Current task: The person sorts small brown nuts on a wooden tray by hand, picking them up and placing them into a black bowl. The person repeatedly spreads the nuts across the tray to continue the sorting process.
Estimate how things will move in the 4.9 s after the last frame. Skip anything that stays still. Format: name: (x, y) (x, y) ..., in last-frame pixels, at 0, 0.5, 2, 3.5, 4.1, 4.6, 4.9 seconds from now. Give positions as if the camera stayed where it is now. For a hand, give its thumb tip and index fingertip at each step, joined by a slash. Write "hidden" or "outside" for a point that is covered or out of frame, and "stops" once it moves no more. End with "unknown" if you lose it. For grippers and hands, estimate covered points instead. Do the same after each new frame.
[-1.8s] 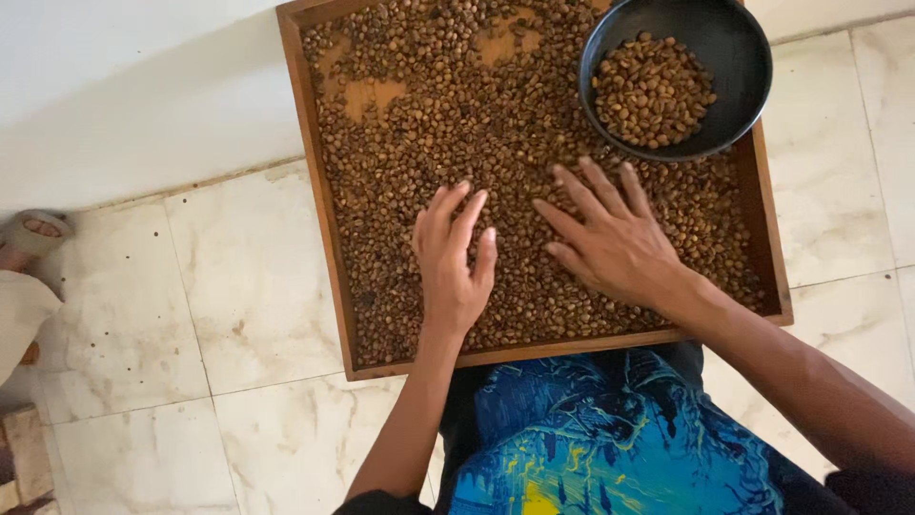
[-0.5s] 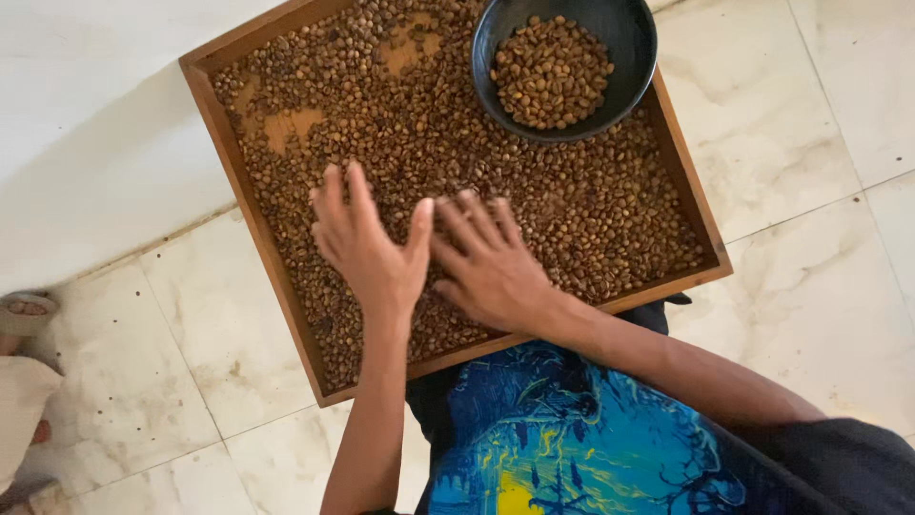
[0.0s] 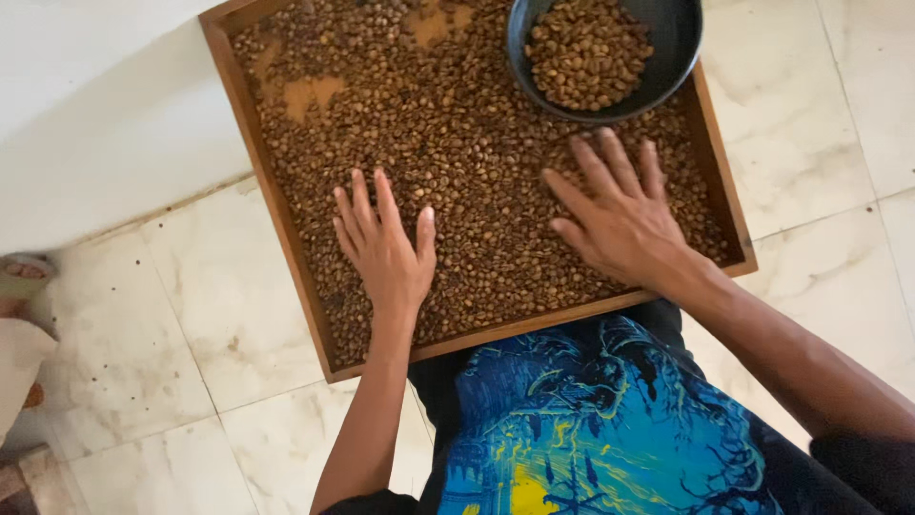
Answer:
left hand: (430, 209)/(378, 173) (430, 219)/(372, 182) (349, 283)/(392, 282) (442, 216)/(431, 219) (547, 77)/(534, 52) (429, 180)/(428, 174) (467, 213)/(463, 212)
right hand: (549, 222)/(547, 175) (480, 205)/(475, 151) (476, 225)/(458, 225) (529, 187)/(522, 179) (529, 206)/(527, 195) (495, 205)/(502, 203) (586, 101)/(579, 96)

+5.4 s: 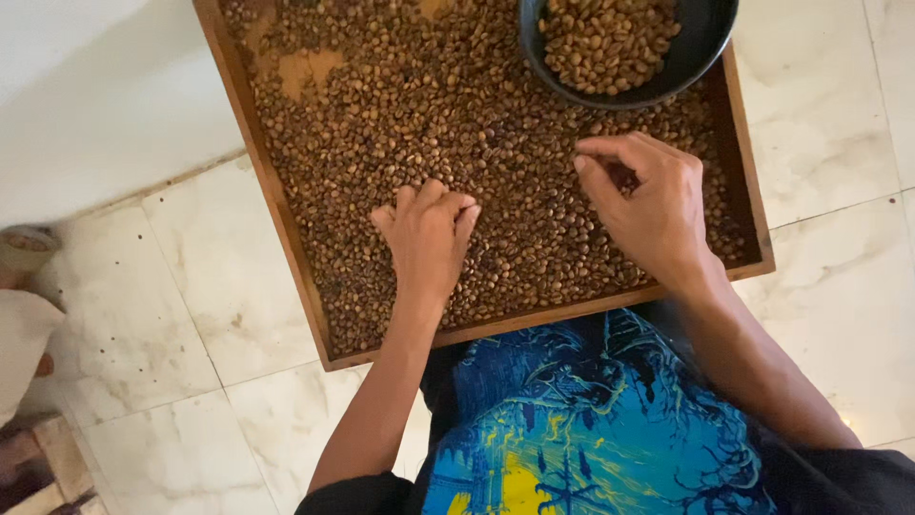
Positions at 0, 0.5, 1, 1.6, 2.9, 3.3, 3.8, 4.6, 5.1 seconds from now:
left hand: (475, 207)/(468, 206) (567, 74)/(564, 57) (545, 172)/(532, 164) (592, 59)/(572, 24) (465, 148)/(481, 130) (466, 178)/(484, 165) (436, 225)/(451, 211) (337, 305)/(354, 284) (340, 303)/(360, 281)
right hand: (584, 150)/(579, 142) (625, 176)/(616, 168) (573, 171)/(574, 155) (569, 163)/(569, 160) (625, 76)/(636, 51) (673, 160)/(666, 147) (533, 222)/(516, 212) (404, 304)/(384, 294) (412, 304)/(393, 290)

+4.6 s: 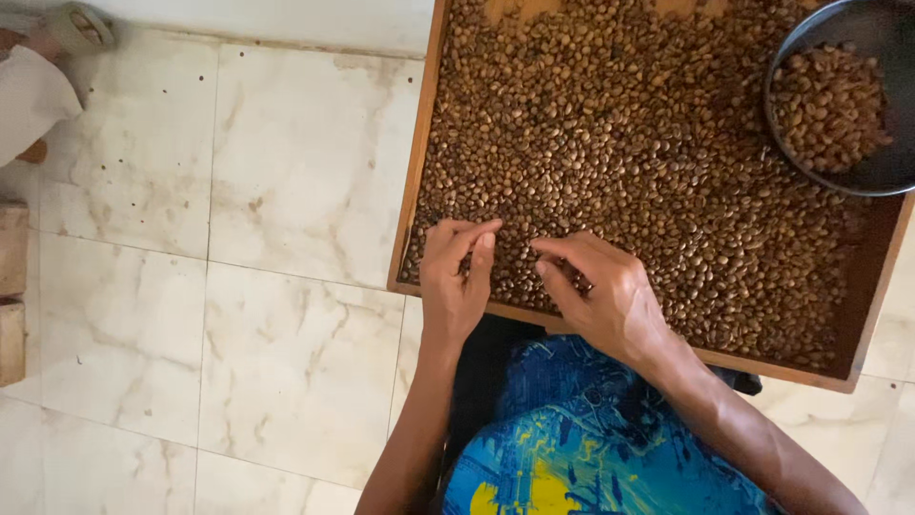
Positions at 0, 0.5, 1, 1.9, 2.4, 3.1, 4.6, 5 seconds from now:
layer of small brown nuts: (629, 164) (629, 164) (629, 164) (629, 164) (629, 164) (638, 162) (702, 145) (702, 145)
left hand: (482, 232)/(502, 220) (489, 231)/(511, 220) (535, 220)/(555, 215) (590, 176)/(607, 173) (578, 180)/(594, 177) (573, 184)/(591, 179) (759, 276)/(778, 233) (721, 264)/(721, 238)
right hand: (542, 262)/(529, 243) (547, 266)/(535, 245) (670, 243)/(666, 226) (776, 254)/(782, 232) (761, 248)/(774, 224) (712, 257)/(752, 211) (738, 280)/(760, 244) (726, 292)/(735, 269)

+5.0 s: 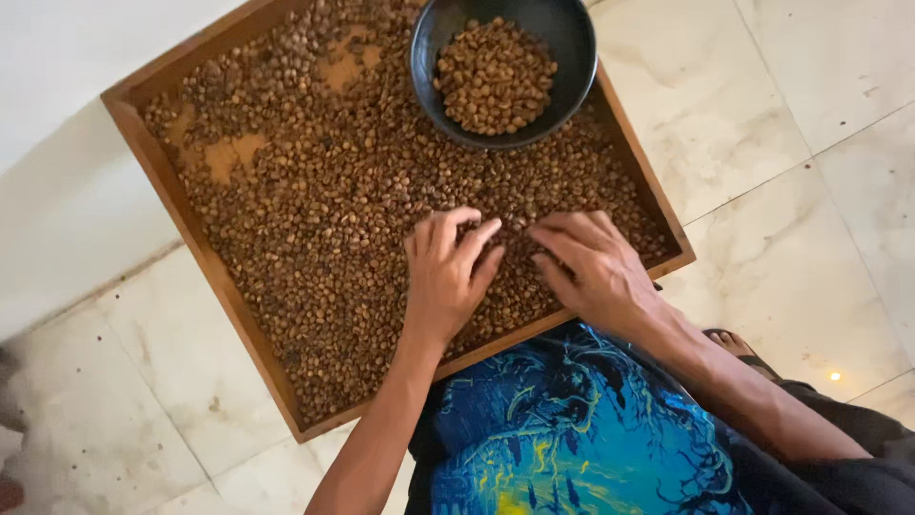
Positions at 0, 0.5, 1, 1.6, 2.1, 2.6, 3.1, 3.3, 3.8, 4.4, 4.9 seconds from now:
layer of small brown nuts: (393, 200) (393, 200) (393, 200) (393, 200) (393, 200) (397, 205) (378, 215) (382, 215) (411, 200) (402, 207) (411, 195)
left hand: (502, 250)/(496, 225) (486, 220)/(487, 203) (524, 167)/(530, 141) (473, 210)/(476, 193) (344, 242)/(350, 224) (263, 277)/(257, 253) (261, 286)/(252, 261) (272, 281)/(261, 257) (430, 247)/(397, 194) (301, 227)/(252, 191) (296, 250)/(242, 219)
right hand: (532, 261)/(526, 238) (523, 213)/(522, 199) (536, 175)/(533, 167) (553, 218)/(553, 193) (465, 214)/(456, 187) (313, 294)/(279, 246) (346, 220)/(321, 173) (394, 261)/(372, 211) (449, 254)/(429, 209) (361, 219)/(349, 157) (281, 211)/(262, 165)

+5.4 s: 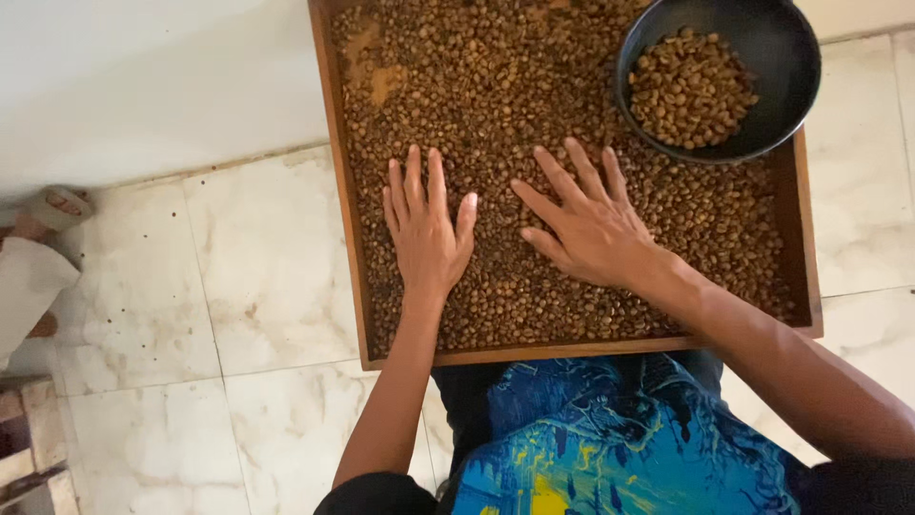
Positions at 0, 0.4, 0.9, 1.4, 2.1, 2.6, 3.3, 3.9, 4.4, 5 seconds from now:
layer of small brown nuts: (536, 179) (551, 172) (558, 165) stops
left hand: (474, 196)/(434, 150) (525, 218)/(494, 166) (481, 180)/(467, 144) (453, 163)/(454, 134) (511, 156)/(507, 142) (517, 160)/(510, 151) (583, 132)/(570, 131) (672, 107)/(667, 102) (590, 176)/(591, 169) (610, 188)/(596, 177)
right hand: (524, 234)/(517, 188) (578, 234)/(569, 197) (554, 165)/(544, 140) (521, 136)/(525, 129) (701, 113)/(705, 86) (683, 179)/(676, 157) (571, 189)/(575, 174) (756, 132)/(752, 116) (626, 223)/(623, 212) (714, 146)/(717, 136)

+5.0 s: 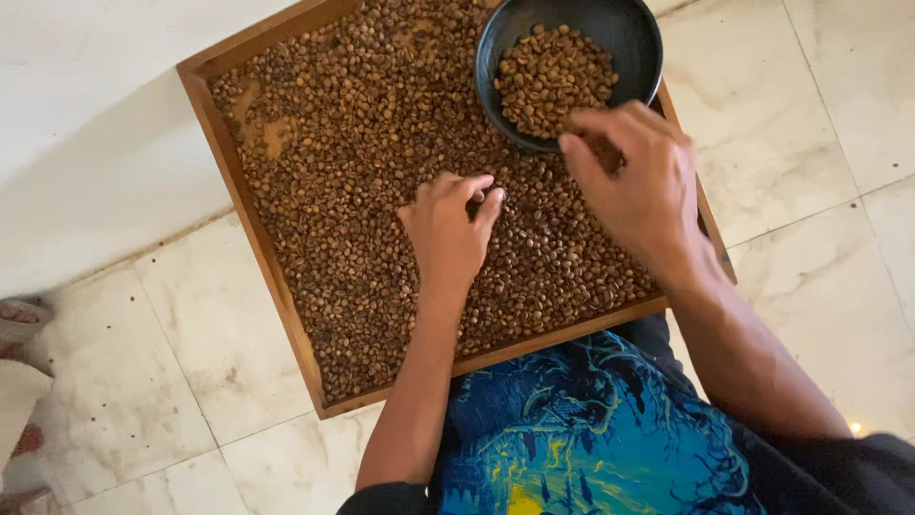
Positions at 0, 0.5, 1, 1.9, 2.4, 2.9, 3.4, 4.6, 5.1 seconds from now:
layer of small brown nuts: (436, 172) (436, 172) (461, 184) (444, 189) (444, 189) (444, 189) (444, 189) (437, 197) (443, 200)
left hand: (501, 191)/(488, 183) (541, 140)/(535, 150) (440, 200)/(442, 179) (451, 239)/(456, 212) (514, 243)/(510, 229) (532, 211)/(534, 200) (535, 197)/(524, 192) (347, 220)/(357, 203) (346, 236)/(356, 216)
right hand: (569, 137)/(573, 125) (622, 158)/(615, 151) (560, 218)/(579, 167) (552, 226)/(547, 221) (560, 223)/(558, 202) (578, 216)/(577, 207) (570, 201)/(564, 189) (447, 258)/(446, 198) (387, 206)/(380, 162)

